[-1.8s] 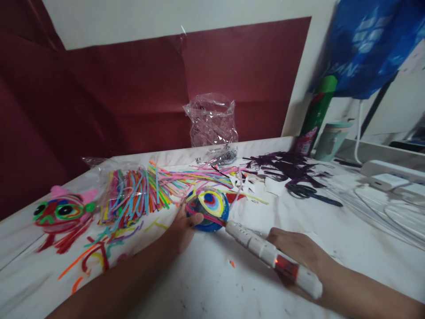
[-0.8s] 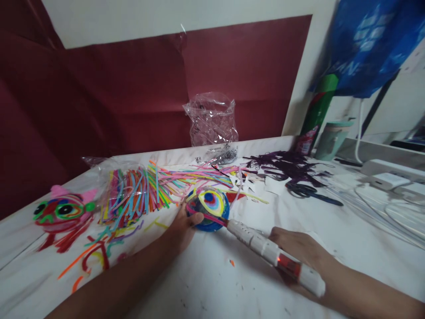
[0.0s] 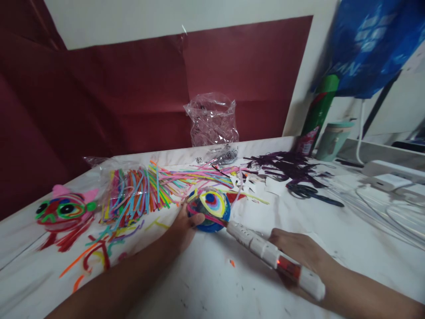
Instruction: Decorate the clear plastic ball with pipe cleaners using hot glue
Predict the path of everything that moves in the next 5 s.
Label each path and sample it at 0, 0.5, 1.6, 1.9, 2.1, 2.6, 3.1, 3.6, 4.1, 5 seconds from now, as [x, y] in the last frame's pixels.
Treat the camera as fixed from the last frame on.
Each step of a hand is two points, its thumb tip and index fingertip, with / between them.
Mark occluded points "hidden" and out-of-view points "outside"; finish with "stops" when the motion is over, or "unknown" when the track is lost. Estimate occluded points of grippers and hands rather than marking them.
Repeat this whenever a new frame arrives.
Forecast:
white hot glue gun: [276, 258] [275, 260] [273, 260] [274, 260] [275, 258] [277, 258] [275, 260] [275, 261] [295, 225] [267, 213]
long magenta pipe cleaner: [222, 223] [222, 224] [220, 225] [221, 225] [223, 224] [223, 224] [222, 224] [222, 225] [247, 237] [221, 223]
left hand: [203, 216]/[202, 190] [205, 218]/[203, 191] [208, 220]/[202, 190] [208, 221]/[201, 191] [206, 218]/[201, 190] [203, 216]/[203, 189] [204, 217]/[202, 190] [205, 218]/[204, 191] [202, 216]/[201, 190] [200, 216]/[190, 190]
right hand: [276, 263]/[278, 270] [276, 263]/[278, 270] [277, 264]/[279, 271] [275, 264]/[276, 270] [277, 262]/[279, 270] [278, 264]/[282, 271] [278, 264]/[281, 272] [276, 264]/[277, 271] [284, 226]/[286, 231] [219, 223]/[226, 232]

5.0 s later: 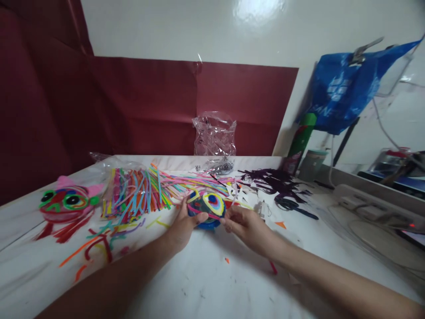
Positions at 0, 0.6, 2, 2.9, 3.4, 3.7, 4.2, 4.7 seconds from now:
long magenta pipe cleaner: [222, 221] [220, 216] [234, 223] [230, 219] [230, 223] [225, 216] [227, 212] [239, 221]
left hand: [205, 214]/[194, 192] [206, 214]/[195, 193] [204, 213]/[202, 197] [190, 202]/[193, 206] [191, 203]/[192, 207] [186, 195]/[202, 195] [205, 210]/[207, 192] [209, 216]/[205, 198]
right hand: [222, 219]/[226, 228] [220, 215]/[228, 223] [227, 209]/[229, 214] unknown

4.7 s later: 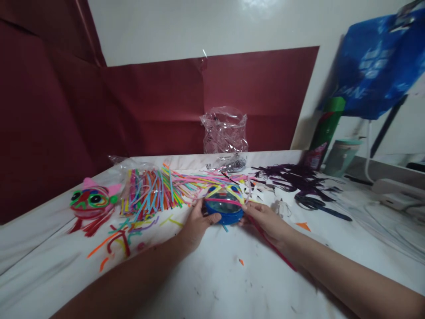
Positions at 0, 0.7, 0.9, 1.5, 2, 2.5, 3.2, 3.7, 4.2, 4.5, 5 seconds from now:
clear plastic ball with blue rim and pipe cleaner eyes: [224, 205] [221, 206] [221, 208] [221, 207] [221, 205] [221, 205] [223, 207] [212, 202] [210, 202] [210, 202] [205, 202]
white hot glue gun: [282, 211] [282, 211] [282, 211] [282, 211] [282, 211] [282, 211] [282, 211] [282, 211] [286, 218] [283, 221] [297, 201]
long magenta pipe cleaner: [252, 221] [249, 222] [237, 217] [237, 216] [238, 214] [252, 237] [235, 235] [238, 235] [232, 227] [235, 227] [231, 224]
left hand: [220, 215]/[215, 197] [217, 213]/[212, 195] [215, 211]/[213, 194] [215, 209]/[213, 195] [219, 209]/[207, 191] [227, 216]/[203, 190] [215, 204]/[217, 194] [213, 202]/[201, 191] [209, 199]/[199, 191] stops
right hand: [240, 206]/[245, 217] [238, 210]/[243, 219] [234, 215]/[244, 223] [234, 215]/[244, 223] [236, 210]/[243, 225] [239, 214]/[242, 226] [238, 212]/[244, 219] [256, 191]/[258, 197] [292, 224]/[297, 225] [305, 236]/[302, 235] [296, 215]/[294, 222]

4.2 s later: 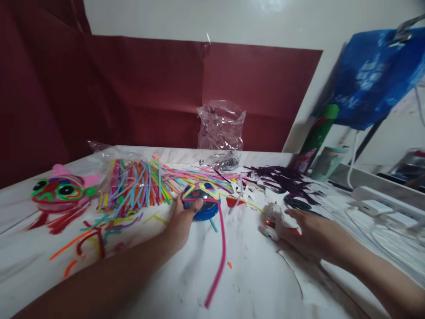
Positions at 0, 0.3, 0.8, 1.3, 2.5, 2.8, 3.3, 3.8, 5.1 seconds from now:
white hot glue gun: [276, 221] [273, 224] [292, 206] [264, 237] [259, 234] [259, 235] [258, 236] [256, 241] [256, 241]
long magenta pipe cleaner: [222, 229] [226, 229] [221, 225] hidden [226, 233] [226, 233] [225, 233] [224, 234] [234, 238]
right hand: [282, 227]/[286, 228] [292, 240]/[290, 239] [290, 220]/[286, 226] [262, 257]/[255, 251] [258, 254]/[252, 251] [258, 252]/[254, 254] [258, 254]/[254, 254] [256, 257]/[254, 259] [254, 260]/[250, 257]

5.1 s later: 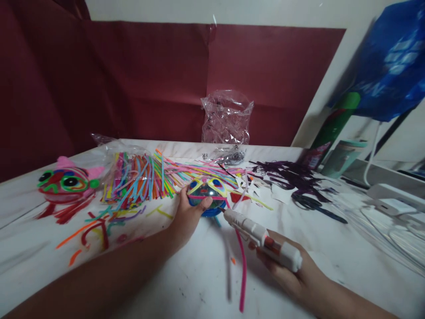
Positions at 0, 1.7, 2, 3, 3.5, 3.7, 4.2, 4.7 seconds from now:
long magenta pipe cleaner: [238, 234] [233, 234] [234, 232] [235, 227] stops
right hand: [259, 257]/[255, 253] [257, 258]/[257, 259] [257, 256]/[253, 252] [260, 247]/[259, 250] stops

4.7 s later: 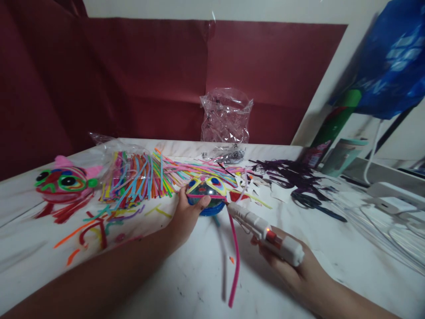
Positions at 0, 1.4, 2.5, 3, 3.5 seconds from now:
white hot glue gun: [265, 232] [261, 236] [263, 235] [284, 220] [281, 225]
right hand: [261, 248]/[258, 250] [260, 251]/[255, 254] [262, 250]/[265, 259] [279, 237]/[271, 235] [295, 241]/[291, 237]

